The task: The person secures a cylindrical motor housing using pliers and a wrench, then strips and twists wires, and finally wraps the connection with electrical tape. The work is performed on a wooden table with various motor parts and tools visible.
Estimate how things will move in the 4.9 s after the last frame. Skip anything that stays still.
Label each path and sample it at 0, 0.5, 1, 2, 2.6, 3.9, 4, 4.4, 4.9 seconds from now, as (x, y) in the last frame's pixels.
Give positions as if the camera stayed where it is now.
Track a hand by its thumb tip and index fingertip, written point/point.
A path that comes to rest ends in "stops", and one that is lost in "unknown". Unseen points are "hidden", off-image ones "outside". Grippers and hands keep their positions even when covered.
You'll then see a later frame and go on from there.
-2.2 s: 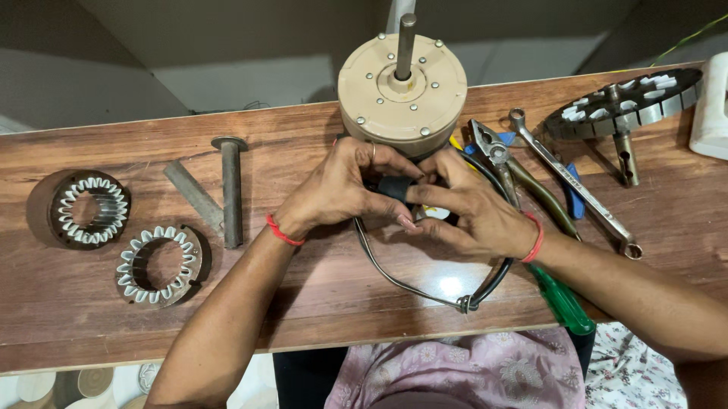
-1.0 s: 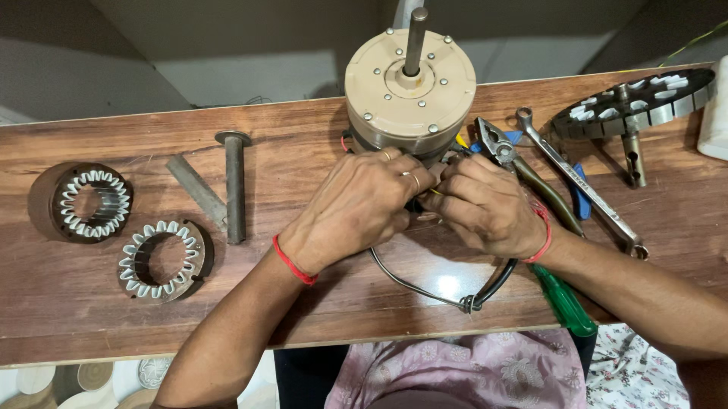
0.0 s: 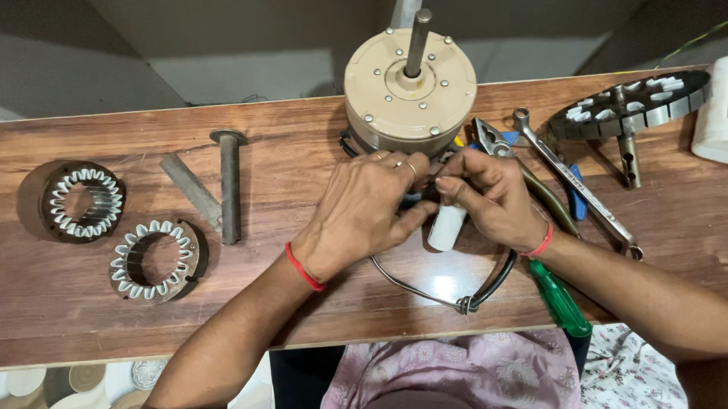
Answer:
black rubber cap: (409, 199) (398, 189) (395, 195) (392, 180) (395, 178) (387, 194) (394, 201) (397, 194) (409, 197)
white cylindrical capacitor: (446, 226) (449, 229) (442, 234) (443, 229) (443, 230) (446, 238) stops
left hand: (427, 210)/(416, 175) (409, 212)/(417, 186) (389, 215)/(407, 178) (401, 188)/(405, 182) (406, 181)/(406, 178) (401, 230)/(419, 167) (392, 226)/(409, 175) (392, 216)/(410, 172) (406, 216)/(422, 172)
right hand: (443, 183)/(444, 187) (436, 191)/(441, 196) (432, 198)/(439, 200) (443, 184)/(431, 179) (431, 211)/(434, 191) (426, 202)/(426, 180) (424, 202)/(421, 182) (429, 208)/(422, 188) (436, 205)/(440, 184)

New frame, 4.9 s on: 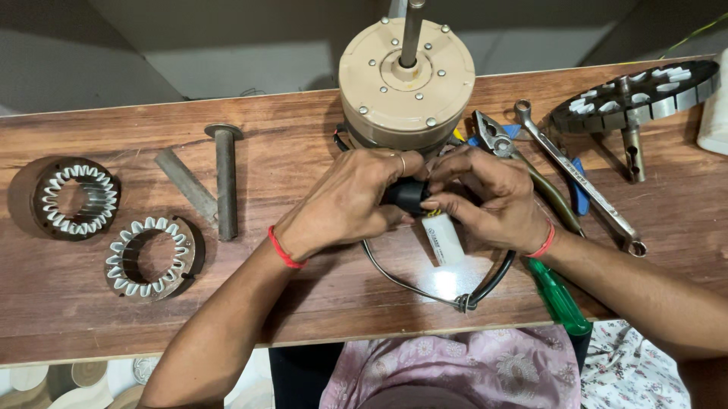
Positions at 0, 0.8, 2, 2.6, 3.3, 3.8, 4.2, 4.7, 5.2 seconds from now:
black rubber cap: (406, 195) (399, 185) (416, 181) (420, 183) (409, 181) (409, 177) (414, 168) (413, 173) (416, 174)
white cylindrical capacitor: (442, 239) (441, 190) (462, 181) (463, 188) (455, 183) (456, 176) (459, 171) (456, 177) (460, 181)
left hand: (403, 214)/(418, 170) (393, 208)/(412, 161) (418, 207)/(429, 156) (431, 208)/(433, 161) (422, 210)/(416, 166) (417, 209)/(406, 158) (418, 195)/(417, 147) (418, 202)/(425, 147) (417, 197)/(433, 148)
right hand: (433, 202)/(437, 181) (432, 211)/(434, 177) (438, 204)/(452, 172) (443, 203)/(454, 170) (432, 207)/(452, 167) (442, 195)/(463, 163) (439, 191)/(462, 155) (438, 196)/(462, 169) (440, 196)/(466, 170)

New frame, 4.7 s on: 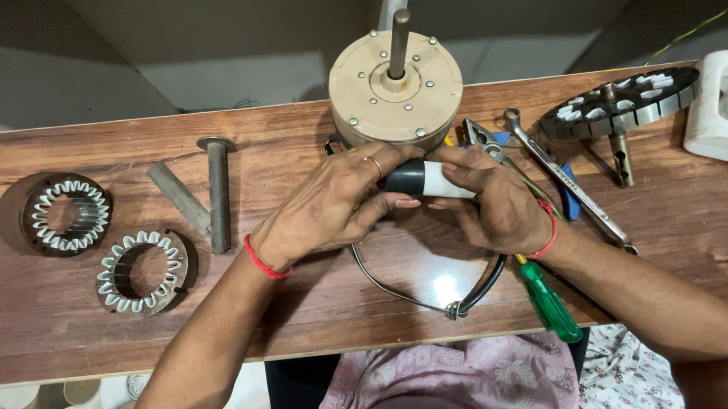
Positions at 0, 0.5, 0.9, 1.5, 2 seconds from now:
black rubber cap: (405, 177) (409, 179) (409, 185) (420, 173) (414, 205)
white cylindrical capacitor: (448, 181) (452, 184) (455, 191) (463, 180) hidden
left hand: (411, 206)/(417, 151) (410, 201)/(424, 152) (403, 202)/(427, 156) (424, 196)/(419, 137) (416, 229)/(417, 189)
right hand: (430, 200)/(453, 173) (433, 200)/(457, 174) (433, 212)/(462, 183) (439, 195)/(464, 158) (433, 224)/(446, 187)

